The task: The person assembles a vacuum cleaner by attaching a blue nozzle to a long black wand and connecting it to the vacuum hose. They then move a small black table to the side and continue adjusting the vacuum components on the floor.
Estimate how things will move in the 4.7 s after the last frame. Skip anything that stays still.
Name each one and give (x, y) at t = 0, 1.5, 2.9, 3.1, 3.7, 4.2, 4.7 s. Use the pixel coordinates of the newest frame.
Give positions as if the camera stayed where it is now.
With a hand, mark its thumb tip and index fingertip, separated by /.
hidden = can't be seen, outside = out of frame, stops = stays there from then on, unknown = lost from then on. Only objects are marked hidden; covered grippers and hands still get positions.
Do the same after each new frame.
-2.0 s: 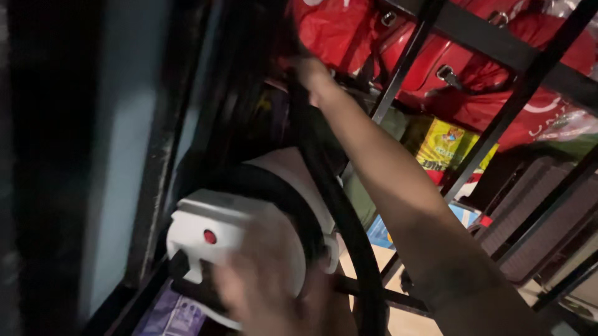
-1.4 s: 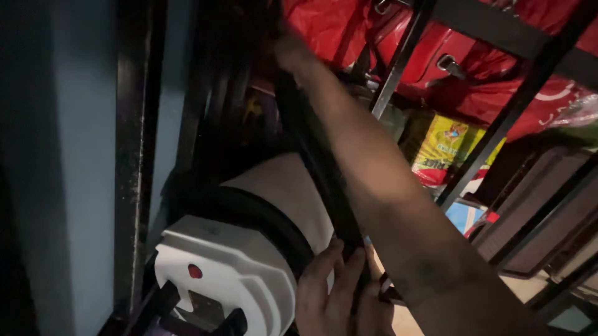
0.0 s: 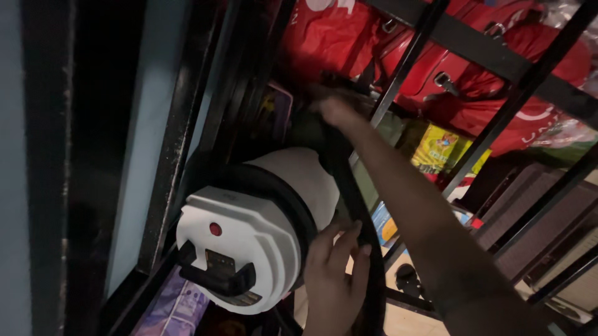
black vacuum hose with wand: (335, 149) (368, 149) (434, 144) (390, 169) (401, 239) (421, 244) (442, 256)
small red ball: hidden hidden hidden outside (446, 200) (370, 262) (450, 332)
left hand: (365, 248)/(358, 226) (376, 253)/(373, 237) (415, 224)/(409, 205) (400, 172)/(387, 163) (484, 210)/(455, 175) (359, 246)/(367, 257) (462, 317)/(461, 323)
right hand: (316, 100)/(313, 87) (358, 126)/(366, 121) (443, 194)/(454, 131) (395, 264)/(409, 217) (393, 310)/(398, 294) (428, 311)/(437, 301) (438, 331)/(459, 313)

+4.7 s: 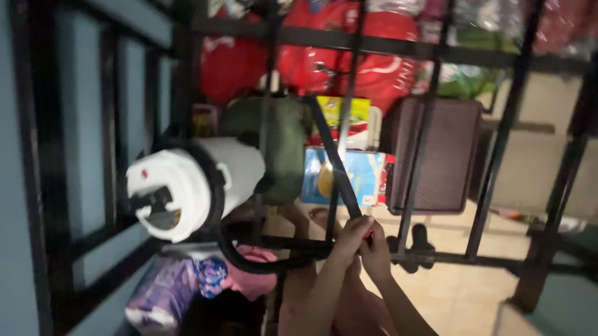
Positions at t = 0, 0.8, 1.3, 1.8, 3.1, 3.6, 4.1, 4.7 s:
black vacuum hose with wand: (341, 177) (501, 212) (501, 209) (519, 194) (311, 155) (290, 138) (299, 144) (333, 154)
small red ball: (367, 233) (487, 241) (484, 214) hidden hidden hidden hidden hidden
left hand: (370, 217)/(375, 224) (485, 257)/(496, 233) (484, 247)/(487, 222) (504, 222)/(499, 214) (320, 211)/(313, 204) (300, 192)/(294, 189) (303, 187)/(299, 181) (330, 208)/(332, 191)
right hand: (361, 237)/(370, 216) (490, 239)/(489, 239) (481, 211)/(483, 212) (500, 241)/(495, 226) (306, 145)/(308, 134) (283, 121)/(287, 101) (291, 125)/(293, 115) (336, 186)/(344, 163)

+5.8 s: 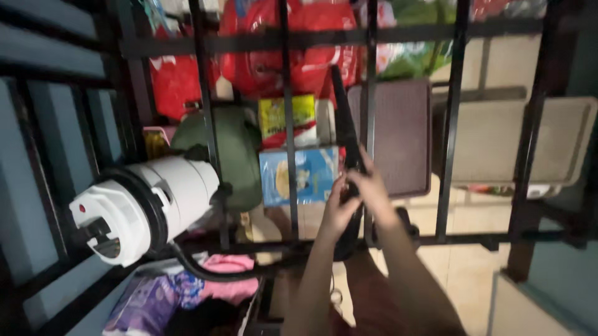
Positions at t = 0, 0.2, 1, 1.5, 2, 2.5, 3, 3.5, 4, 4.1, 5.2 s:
black vacuum hose with wand: (350, 149) (356, 119) (321, 88) (308, 47) (287, 58) (274, 77) (240, 87) (168, 69) (160, 73) (148, 70) (155, 65)
left hand: (360, 205)/(349, 181) (355, 191)/(345, 162) (308, 182)/(286, 161) (297, 163)/(276, 140) (282, 151)/(260, 133) (291, 163)/(272, 145) (259, 167)/(251, 159) (215, 162)/(216, 161) (194, 134)/(170, 127) (178, 127)/(158, 119) (181, 138)/(169, 125)
right hand: (351, 175)/(360, 149) (347, 163)/(363, 130) (316, 108)/(327, 96) (307, 59)/(317, 57) (289, 75)/(289, 81) (270, 128)/(279, 106) (240, 93)/(248, 81) (163, 81)/(157, 49) (149, 37)/(164, 32) (153, 58)/(164, 64) (217, 130)/(212, 134)

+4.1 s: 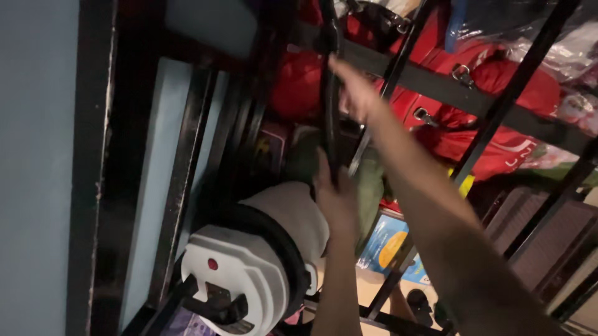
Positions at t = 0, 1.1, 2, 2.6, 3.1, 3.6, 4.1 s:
black vacuum hose with wand: (330, 75) (373, 94) (369, 116) (360, 110) (355, 109) (372, 117) (354, 104)
left hand: (347, 173)/(323, 151) (380, 217)/(367, 191) (403, 263)/(374, 229) (383, 238)/(373, 223) (381, 238)/(371, 222) (390, 239)/(372, 220) (362, 226)/(348, 210)
right hand: (336, 58)/(331, 62) (391, 196)/(370, 187) (362, 91)/(356, 103) (347, 55)/(342, 70) (349, 57)/(342, 60) (376, 99)/(375, 77) (349, 48)/(346, 63)

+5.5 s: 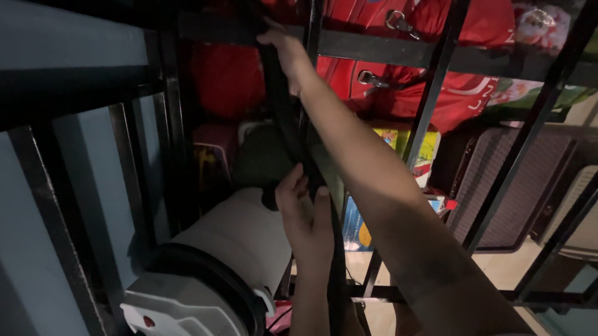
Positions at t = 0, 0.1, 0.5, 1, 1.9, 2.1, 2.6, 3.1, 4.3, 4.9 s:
black vacuum hose with wand: (278, 93) (279, 95) (272, 89) (293, 91) (359, 182) (391, 237) outside outside outside outside
teal plastic clothes hanger: hidden hidden hidden hidden (272, 75) (362, 70) (581, 207) outside outside outside
left hand: (323, 191)/(301, 168) (322, 189)/(300, 167) (316, 188)/(294, 167) (320, 189)/(299, 168) (401, 234)/(372, 206) (428, 298)/(397, 266) outside outside outside outside
right hand: (265, 35)/(266, 13) (264, 36)/(261, 13) (257, 28)/(251, 40) (291, 41)/(286, 10) outside/(400, 270) (459, 275)/(454, 236) outside/(564, 210) outside outside outside

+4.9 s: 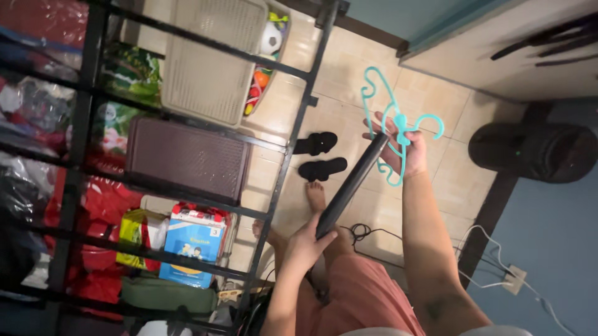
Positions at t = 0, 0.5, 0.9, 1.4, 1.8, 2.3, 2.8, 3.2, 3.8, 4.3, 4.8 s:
black vacuum hose with wand: (351, 187) (358, 180) (347, 175) (346, 187) (350, 186) (366, 203) (342, 181) (326, 174) (318, 176) (334, 186) (319, 185)
teal plastic clothes hanger: (392, 126) (397, 143) (397, 153) (392, 152) (358, 121) (380, 110) (384, 136) (380, 136) (334, 166) (350, 161) (348, 168)
left hand: (336, 233)/(325, 211) (343, 226)/(331, 208) (338, 219)/(326, 202) (333, 228)/(326, 215) (342, 230)/(333, 216) (352, 245)/(344, 230) (340, 227)/(328, 211) (329, 220)/(314, 204) (325, 216)/(312, 209) (337, 225)/(325, 219) (325, 220)/(315, 216)
right hand: (408, 135)/(376, 115) (409, 144)/(389, 139) (410, 158)/(386, 139) (403, 155)/(381, 145) (372, 121)/(353, 115) (395, 108)/(369, 106) (399, 137)/(375, 135) (388, 134)/(368, 127) (345, 186)/(329, 169) (356, 174)/(351, 164) (367, 184)/(365, 175)

